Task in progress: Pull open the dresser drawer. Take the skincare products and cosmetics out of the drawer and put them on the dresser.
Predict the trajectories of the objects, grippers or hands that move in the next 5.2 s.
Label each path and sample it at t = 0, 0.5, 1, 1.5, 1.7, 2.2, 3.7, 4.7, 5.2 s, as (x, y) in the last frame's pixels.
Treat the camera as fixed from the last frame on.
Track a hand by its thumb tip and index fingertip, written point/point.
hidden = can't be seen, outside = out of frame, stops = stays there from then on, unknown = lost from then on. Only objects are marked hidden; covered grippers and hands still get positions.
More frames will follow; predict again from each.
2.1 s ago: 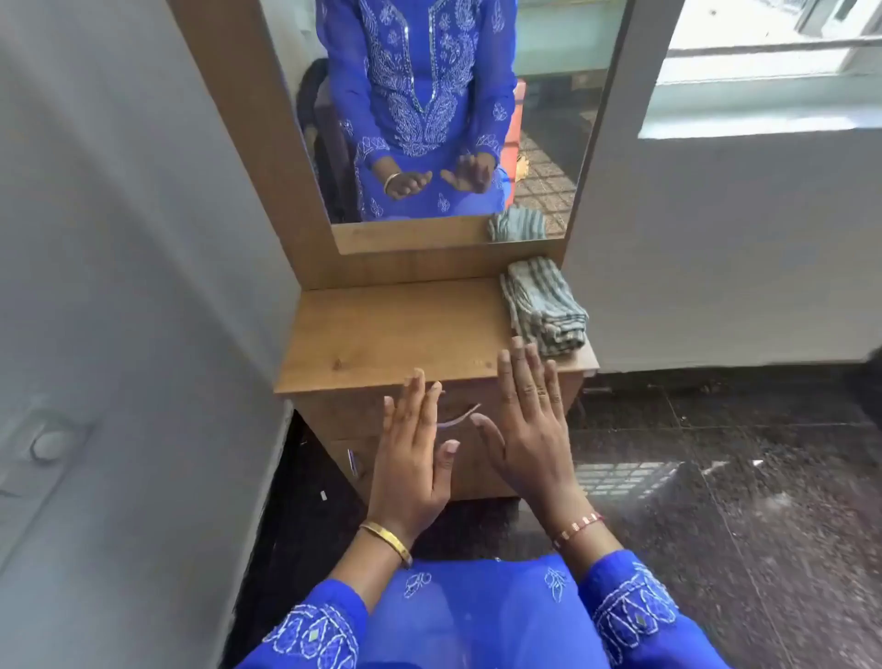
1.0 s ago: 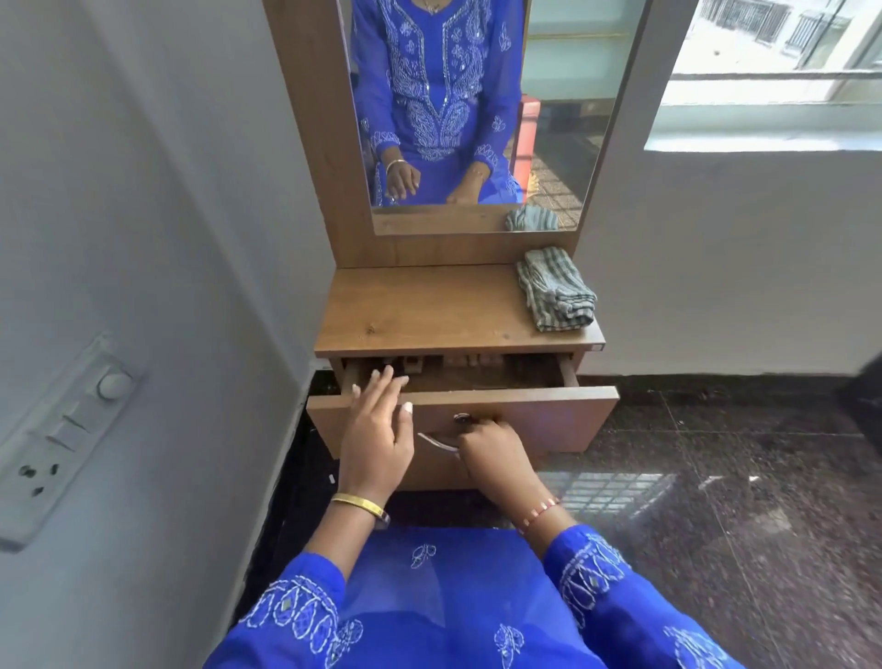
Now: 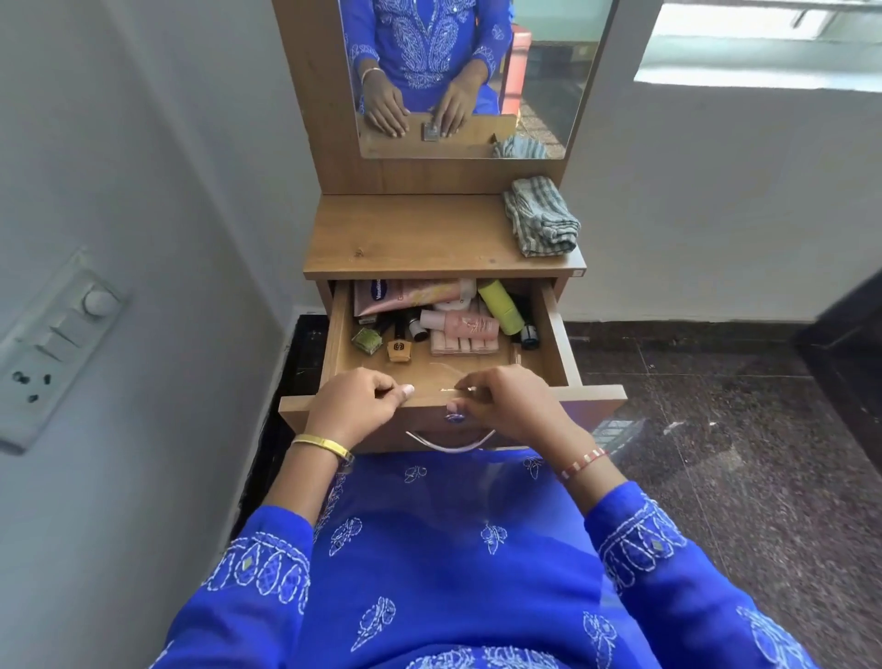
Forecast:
wooden dresser drawer: (452, 370) (454, 390) stops
pink Vaseline lotion tube: (413, 294) (413, 294) (413, 294) (406, 312) (406, 309) (408, 310) (393, 333) (337, 235) (336, 219)
small pink bottle: (460, 324) (460, 324) (460, 324) (460, 324) (460, 324) (460, 324) (453, 355) (386, 224) (372, 213)
left hand: (411, 383)/(394, 409) (416, 438)/(397, 469) (417, 396)/(417, 416) (402, 343)/(409, 346) (398, 344)/(405, 342) (395, 346)/(402, 335) (387, 333)/(379, 349) (318, 234)/(315, 225) (314, 228)/(309, 222)
right hand: (446, 399)/(454, 383) (451, 453)/(461, 438) (445, 414)/(464, 421) (446, 296)/(476, 309) (435, 307)/(466, 315) (442, 304)/(474, 297) (472, 361)/(470, 346) (374, 233)/(398, 221) (370, 226)/(382, 207)

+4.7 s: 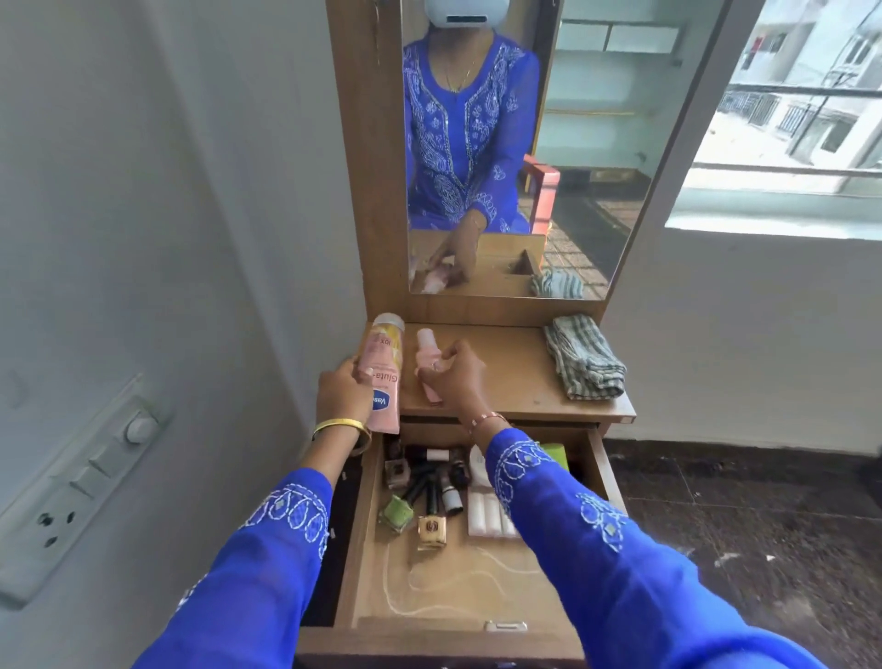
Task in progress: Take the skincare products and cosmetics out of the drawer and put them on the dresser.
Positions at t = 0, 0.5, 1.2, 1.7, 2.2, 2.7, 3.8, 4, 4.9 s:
pink Vaseline lotion tube: (382, 372) (381, 354) stops
small pink bottle: (430, 361) (416, 348) stops
round white jar: (480, 465) (480, 465) (480, 465) (480, 465) (488, 467) (488, 482) (463, 486) stops
lime green bottle: (554, 457) (554, 457) (554, 457) (554, 457) (554, 457) (554, 457) (552, 468) (552, 470) (542, 473)
left hand: (363, 369)/(360, 357) (359, 360)/(354, 351) (364, 369)/(346, 352) (437, 418)/(439, 401) (454, 484)/(462, 471) (457, 484)/(459, 473) stops
right hand: (418, 369)/(442, 359) (414, 362)/(426, 341) (417, 355)/(435, 346) (501, 430)/(500, 437) (492, 496)/(494, 468) (480, 506)/(497, 457) (559, 488)/(570, 443) (568, 490)/(566, 450) (542, 485)/(552, 466)

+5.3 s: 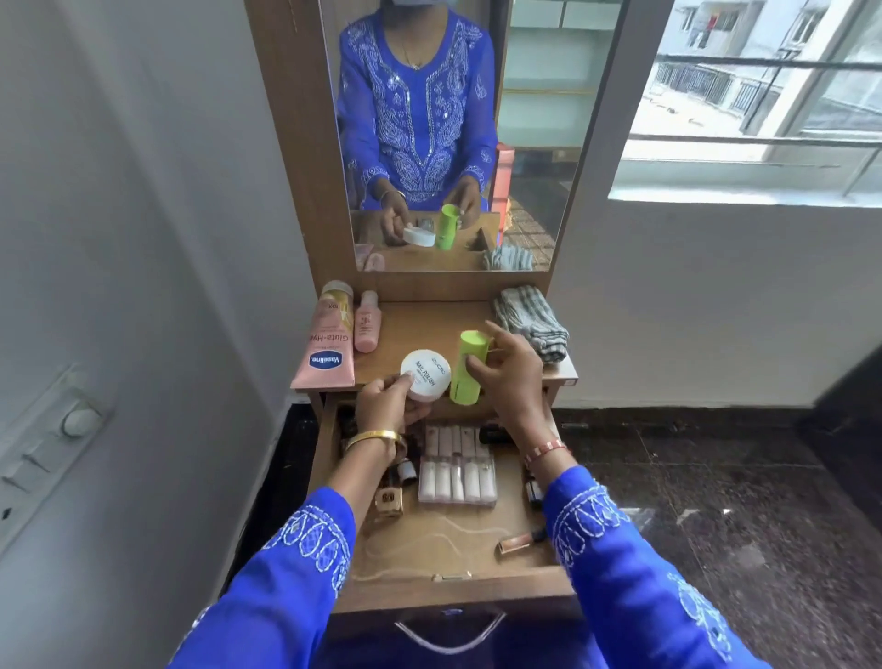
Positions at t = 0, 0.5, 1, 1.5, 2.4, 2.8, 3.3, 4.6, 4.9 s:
round white jar: (425, 375) (433, 311) (440, 304) stops
lime green bottle: (469, 367) (470, 287) stops
clear box of false nails: (456, 465) (456, 465) (456, 465) (456, 465) (456, 465) (454, 459) (453, 457) (443, 453) (432, 447)
black cosmetic tube: (496, 435) (496, 435) (496, 435) (496, 435) (496, 435) (496, 435) (496, 435) (500, 416) (494, 403)
left hand: (411, 375)/(411, 377) (431, 311)/(410, 315) (435, 310)/(428, 311) (419, 324)/(423, 314) (417, 471)/(423, 465) (419, 482)/(424, 475) (430, 466)/(434, 471) (411, 467)/(418, 457) (398, 468)/(404, 452)
right hand: (466, 355)/(485, 319) (472, 281)/(481, 256) (473, 277)/(482, 250) (487, 290)/(490, 276) (475, 473)/(495, 475) (468, 471)/(485, 483) (475, 472)/(474, 476) (492, 429)/(496, 418) (493, 403)/(501, 397)

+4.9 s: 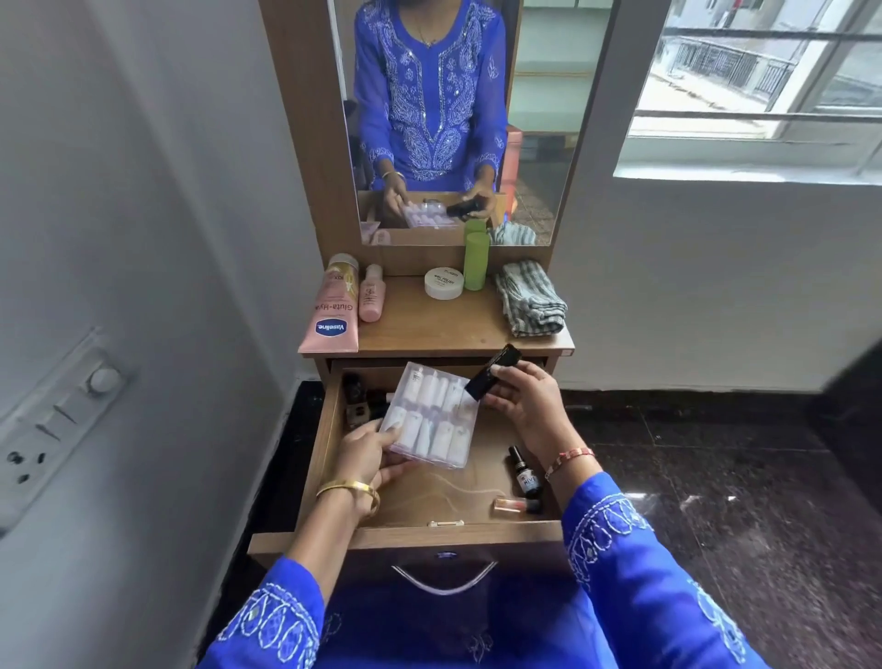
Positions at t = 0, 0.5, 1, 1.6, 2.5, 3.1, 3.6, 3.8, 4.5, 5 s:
clear box of false nails: (431, 414) (423, 345) (433, 319) stops
black cosmetic tube: (492, 372) (502, 313) (486, 291) stops
small dark nail polish bottle: hidden (472, 416) (472, 416) (472, 416) (450, 418) (435, 419) (389, 406) (385, 409) (381, 419) (383, 419)
small black bottle with pale label: (419, 417) (419, 417) (419, 417) (419, 417) (419, 417) (420, 422) (421, 426) (431, 431) hidden hidden
left hand: (399, 431)/(405, 418) (403, 361)/(405, 354) (413, 332)/(416, 336) (420, 330)/(409, 331) (400, 420)/(411, 417) (423, 435)/(427, 405) (394, 417)/(391, 408) (397, 421)/(394, 406) (399, 423)/(390, 417) (402, 426)/(396, 419)
right hand: (491, 372)/(498, 367) (499, 304)/(506, 300) (484, 287)/(493, 271) (483, 281)/(499, 263) (473, 425)/(465, 422) (436, 393)/(437, 418) (425, 449)/(415, 443) (426, 450)/(424, 429) (462, 433)/(452, 425) (467, 421)/(458, 418)

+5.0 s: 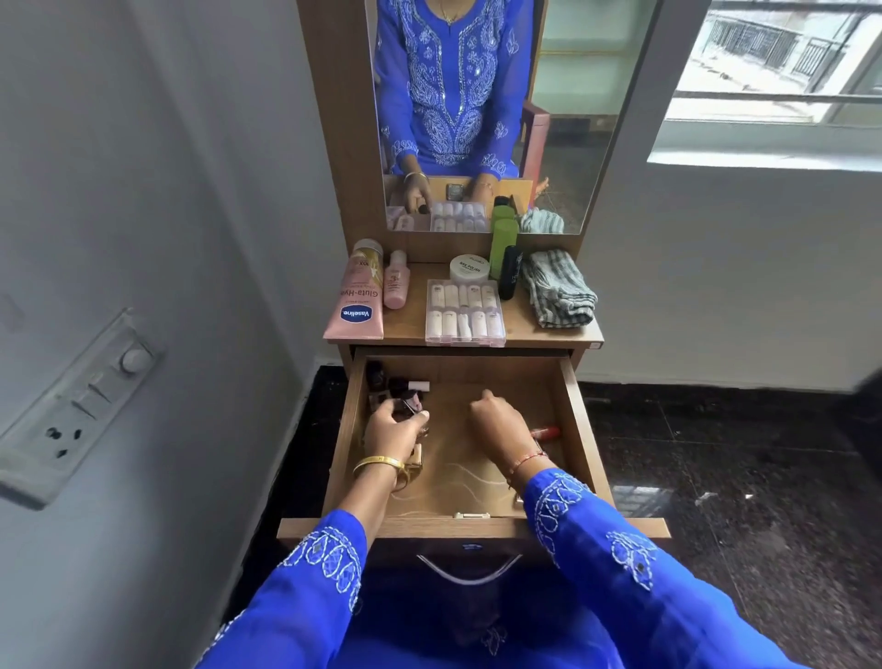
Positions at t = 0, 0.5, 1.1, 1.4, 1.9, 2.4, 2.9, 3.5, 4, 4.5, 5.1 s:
small dark nail polish bottle: (407, 407) (392, 305) (412, 246) (419, 248) (419, 261) stops
small black bottle with pale label: hidden (441, 302) (438, 249) (436, 253) stops
yellow nail polish bottle: (415, 454) (415, 454) (415, 454) (415, 454) (415, 454) (415, 454) (408, 433) (400, 406) (380, 400) (387, 403) (387, 289)
green nail polish bottle: hidden (383, 434) (383, 434) (383, 434) (383, 434) (383, 434) (383, 434) (383, 434) (383, 434) (407, 424) (420, 281)
left hand: (426, 414)/(420, 407) (412, 313)/(403, 300) (418, 255)/(414, 239) (419, 252)/(419, 246) (395, 258)/(399, 238) (367, 364)/(376, 354) (378, 402)/(392, 391) (403, 403)/(396, 392) (370, 387)/(360, 376) (380, 389)/(371, 378) (384, 268)/(376, 260)
right hand: (491, 411)/(481, 408) (436, 311)/(434, 299) (443, 242)/(439, 239) (440, 246)/(431, 243) (438, 244)/(428, 235) (427, 408)/(425, 413) (429, 454)/(431, 445) (412, 424)/(419, 421) (421, 429)/(406, 414) (417, 417)/(417, 412) (436, 254)/(440, 266)

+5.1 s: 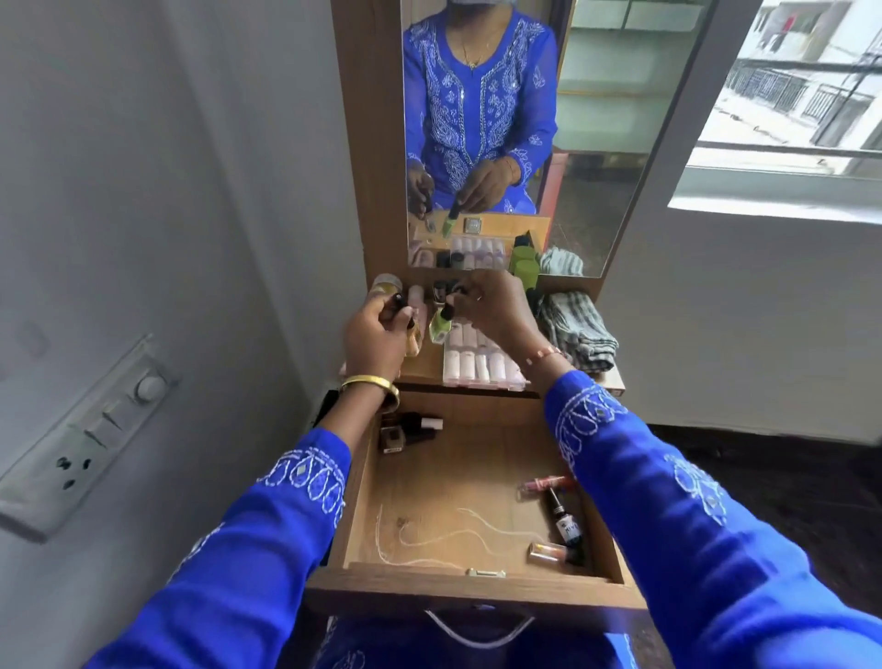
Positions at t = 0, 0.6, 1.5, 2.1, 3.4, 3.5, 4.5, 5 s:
yellow nail polish bottle: (408, 328) (429, 318) (429, 326) stops
nude nail polish with black cap: (393, 439) (393, 439) (393, 439) (393, 439) (409, 439) (409, 434) (415, 436) (507, 355)
dark nail polish with pink cap: (422, 423) (422, 423) (422, 423) (422, 423) (423, 421) (425, 418) (442, 440) (532, 352)
left hand: (407, 308)/(398, 299) (429, 307)/(425, 297) (406, 316)/(399, 295) (374, 432)/(389, 417) (413, 447)/(412, 426) (414, 442)/(407, 426) (421, 438)/(410, 426) (518, 346)/(502, 341)
right hand: (459, 297)/(463, 309) (441, 281)/(446, 285) (455, 292)/(453, 295) (439, 440)/(426, 441) (417, 420)/(419, 422) (426, 408)/(427, 421) (447, 437)/(453, 435) (545, 334)/(544, 329)

